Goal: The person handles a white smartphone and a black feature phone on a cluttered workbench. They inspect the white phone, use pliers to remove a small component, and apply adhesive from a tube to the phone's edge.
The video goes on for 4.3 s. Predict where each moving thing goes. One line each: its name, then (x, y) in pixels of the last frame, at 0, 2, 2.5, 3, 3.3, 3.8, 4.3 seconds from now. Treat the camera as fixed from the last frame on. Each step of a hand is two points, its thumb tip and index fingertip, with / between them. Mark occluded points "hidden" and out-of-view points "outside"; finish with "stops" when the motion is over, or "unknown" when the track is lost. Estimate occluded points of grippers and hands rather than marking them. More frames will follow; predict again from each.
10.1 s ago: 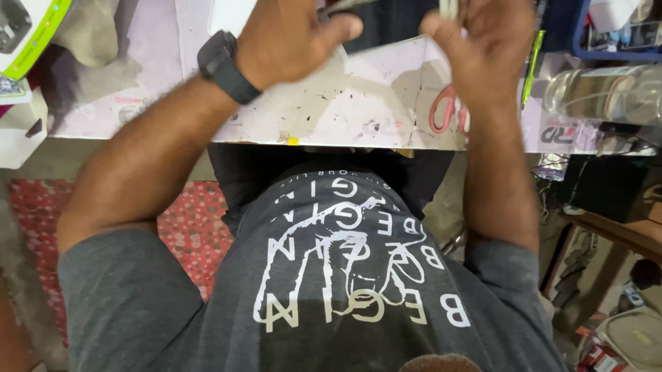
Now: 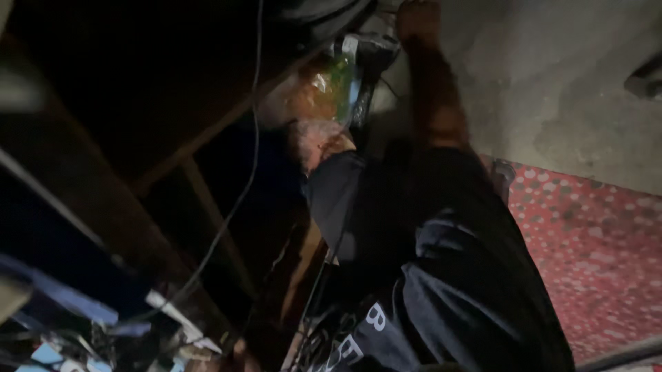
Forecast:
rusty pliers with pinkish handles: hidden outside outside outside (214, 367) (204, 349) (208, 345)
right hand: (389, 7)/(397, 5) outside outside outside outside outside/(243, 364) outside/(245, 356)

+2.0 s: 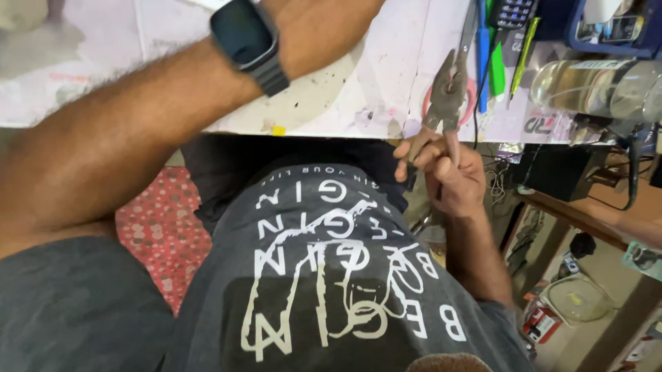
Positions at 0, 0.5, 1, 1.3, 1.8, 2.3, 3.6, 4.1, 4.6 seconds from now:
rusty pliers with pinkish handles: (443, 116) (437, 134) (440, 132) (429, 120) (406, 109) (405, 109) (411, 117) (409, 115) (414, 122)
right hand: (446, 166)/(418, 163) (443, 179)/(416, 175) (445, 180)/(420, 175) (439, 173)/(415, 170) (420, 160)/(395, 161) (417, 160)/(393, 156) (424, 170)/(402, 172) (420, 170)/(399, 168) (420, 175)/(404, 176)

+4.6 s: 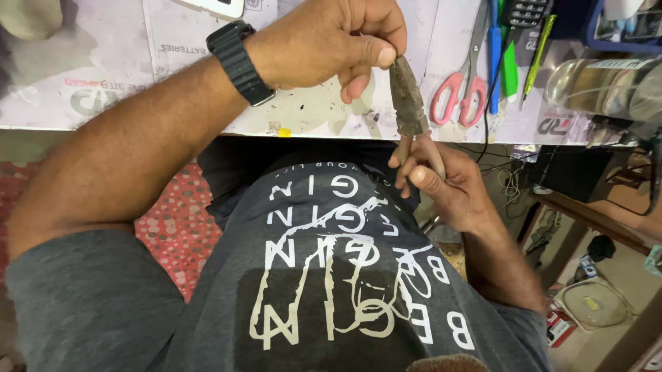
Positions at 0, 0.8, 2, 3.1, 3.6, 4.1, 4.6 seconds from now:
rusty pliers with pinkish handles: (413, 121) (411, 127) (412, 133) (416, 104) (416, 96) (422, 107) (423, 110)
tiny metal phone component: hidden (401, 66) (398, 75) (388, 45) hidden hidden hidden
left hand: (393, 54)/(393, 57) (391, 66)/(395, 65) (388, 67)/(399, 71) outside outside (393, 42)/(400, 25) (405, 57)/(408, 46)
right hand: (418, 174)/(403, 175) (423, 178)/(406, 179) (405, 174)/(416, 181) (416, 147)/(428, 113) (429, 126)/(446, 86) (424, 172)/(402, 149) (418, 175)/(402, 150)

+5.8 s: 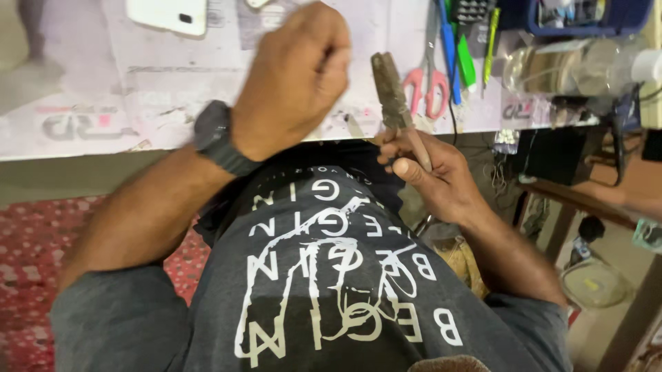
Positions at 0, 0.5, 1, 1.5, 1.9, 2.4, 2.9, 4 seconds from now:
rusty pliers with pinkish handles: (397, 116) (436, 98) (440, 79) (454, 94) stops
left hand: (341, 54)/(328, 58) (328, 34)/(330, 42) (348, 48)/(350, 58) (342, 38)/(346, 55) (333, 46)/(346, 52) (333, 54)/(347, 51) (334, 54)/(349, 50) (253, 50)/(243, 34)
right hand: (398, 166)/(384, 152) (445, 132)/(465, 125) (437, 103)/(461, 98) (349, 50)/(351, 42) (352, 51)/(353, 40) (355, 47)/(358, 39) (353, 44)/(355, 39) (345, 18)/(346, 15)

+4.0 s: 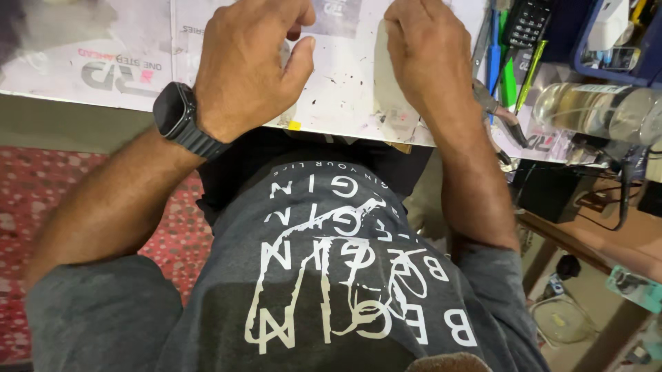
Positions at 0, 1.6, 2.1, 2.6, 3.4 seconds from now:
left hand: (304, 44)/(300, 28) outside outside outside outside
right hand: (394, 27)/(397, 23) (506, 226)/(524, 204) unknown

